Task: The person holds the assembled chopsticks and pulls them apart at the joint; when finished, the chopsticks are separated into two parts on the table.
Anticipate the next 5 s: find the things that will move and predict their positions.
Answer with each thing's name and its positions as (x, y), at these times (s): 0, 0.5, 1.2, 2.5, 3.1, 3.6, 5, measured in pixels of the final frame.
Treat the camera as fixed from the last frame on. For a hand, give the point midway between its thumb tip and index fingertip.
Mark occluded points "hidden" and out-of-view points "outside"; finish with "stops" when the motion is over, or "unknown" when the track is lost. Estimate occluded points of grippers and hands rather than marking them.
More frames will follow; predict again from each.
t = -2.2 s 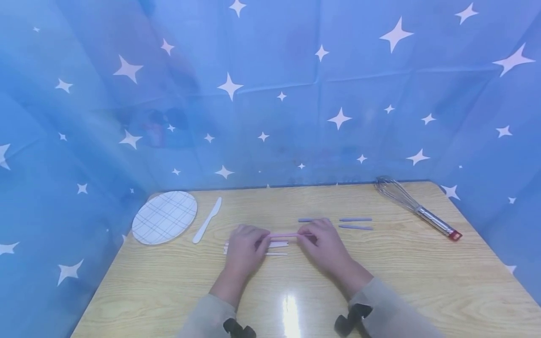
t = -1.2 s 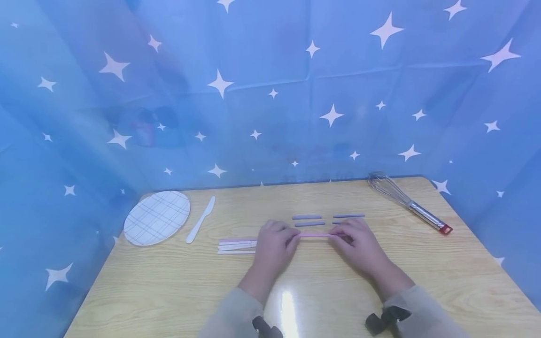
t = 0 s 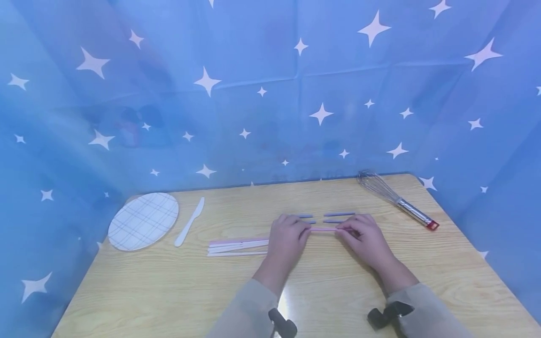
pink chopstick handle half: (314, 230) (311, 231) (309, 230) (310, 223) (307, 220) (308, 221) hidden
pink chopstick tip half: (334, 230) (333, 229) (334, 226) (334, 221) (335, 218) (333, 218) (339, 217)
left hand: (318, 228) (316, 229) (313, 229) (314, 223) (309, 220) (313, 217) (298, 224)
right hand: (345, 231) (346, 229) (346, 228) (347, 220) (352, 216) (349, 218) (298, 227)

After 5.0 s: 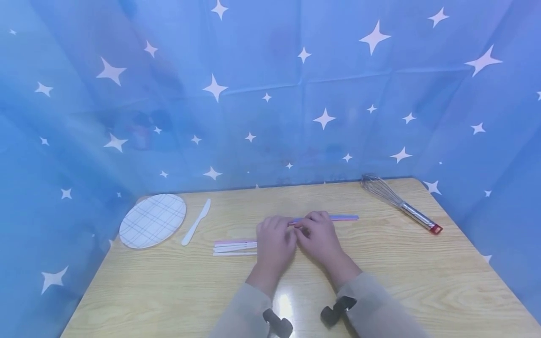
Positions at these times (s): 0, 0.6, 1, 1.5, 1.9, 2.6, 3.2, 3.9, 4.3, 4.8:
pink chopstick handle half: (232, 241) (232, 241) (232, 241) (232, 241) (237, 241) (236, 241) (235, 238) (236, 238) (239, 238) (248, 237)
pink chopstick tip half: (252, 240) (252, 240) (252, 240) (252, 240) (254, 240) (254, 242) (255, 238) (256, 237) (259, 237) (270, 236)
left hand: (301, 225) (276, 226) (259, 230) (241, 237) (243, 244) (244, 243) (241, 237) (244, 239) (246, 239) (254, 237)
right hand: (301, 229) (284, 233) (281, 235) (269, 238) (268, 240) (268, 242) (270, 238) (270, 238) (273, 238) (285, 238)

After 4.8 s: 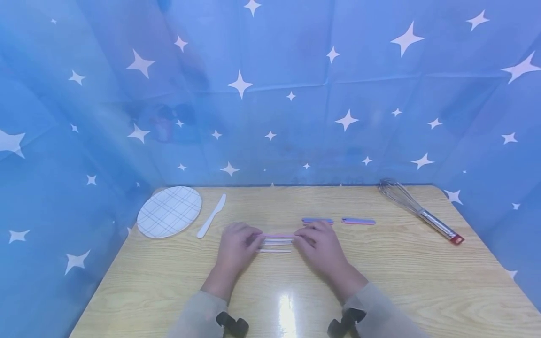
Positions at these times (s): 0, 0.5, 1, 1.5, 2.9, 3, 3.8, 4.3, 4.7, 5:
pink chopstick handle half: (267, 235) (286, 235) (302, 236) (315, 235) (324, 231) (324, 232) (325, 229) (326, 226) (326, 226) (320, 228)
pink chopstick tip half: (289, 235) (308, 237) (325, 236) (339, 236) (348, 231) (349, 232) (351, 228) stops
left hand: (269, 235) (288, 237) (304, 238) (317, 234) (326, 229) (325, 229) (324, 228) (324, 226) stops
right hand: (301, 238) (320, 239) (337, 240) (351, 238) (362, 232) (363, 232) (363, 230) stops

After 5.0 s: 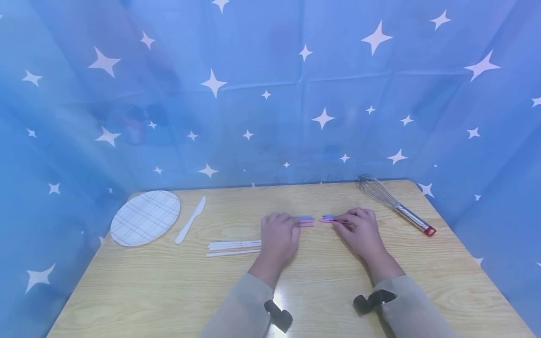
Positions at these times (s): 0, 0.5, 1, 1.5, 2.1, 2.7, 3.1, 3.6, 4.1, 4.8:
left hand: (305, 222) (299, 220) (259, 226) (233, 228) (237, 238) stops
right hand: (342, 222) (332, 224) (301, 233) (273, 238) (261, 243) (264, 244) (265, 245) (267, 243) (268, 241) (274, 239)

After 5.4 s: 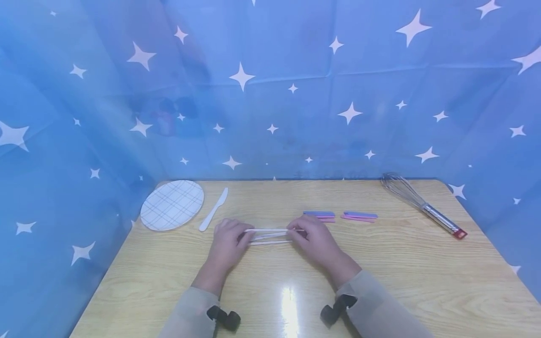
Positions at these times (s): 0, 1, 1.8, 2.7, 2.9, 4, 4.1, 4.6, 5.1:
white chopstick handle half: (256, 230) (265, 229) (283, 229) (310, 227) (314, 225) stops
white chopstick tip half: (283, 230) (292, 230) (309, 229) (334, 227) (338, 227) (341, 227) (341, 227) (343, 225) (346, 224)
left hand: (261, 231) (269, 230) (287, 229) (311, 228) (315, 227) stops
right hand: (294, 232) (302, 232) (320, 231) (346, 229) (350, 229) (356, 229) (355, 229) (357, 227) (361, 226)

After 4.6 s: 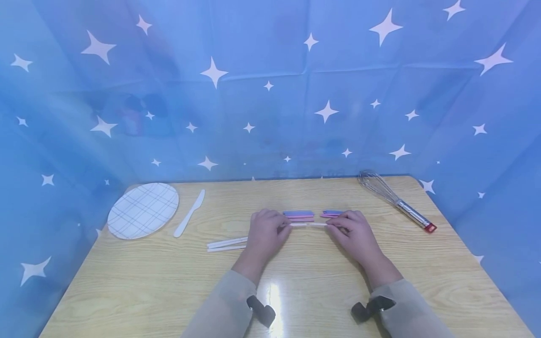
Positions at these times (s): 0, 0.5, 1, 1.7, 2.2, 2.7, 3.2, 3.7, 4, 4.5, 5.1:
white chopstick tip half: (321, 224) (325, 223) (326, 222) (327, 221) (328, 221) (327, 221) (329, 221) stops
left hand: (297, 225) (297, 225) (298, 224) (302, 223) (303, 219) (302, 219) (299, 223) (293, 227) (283, 230) (267, 233) (242, 241)
right hand: (335, 226) (339, 224) (340, 224) (341, 223) (343, 222) (341, 221) (327, 225) (310, 230) (293, 235) (276, 238) (265, 236)

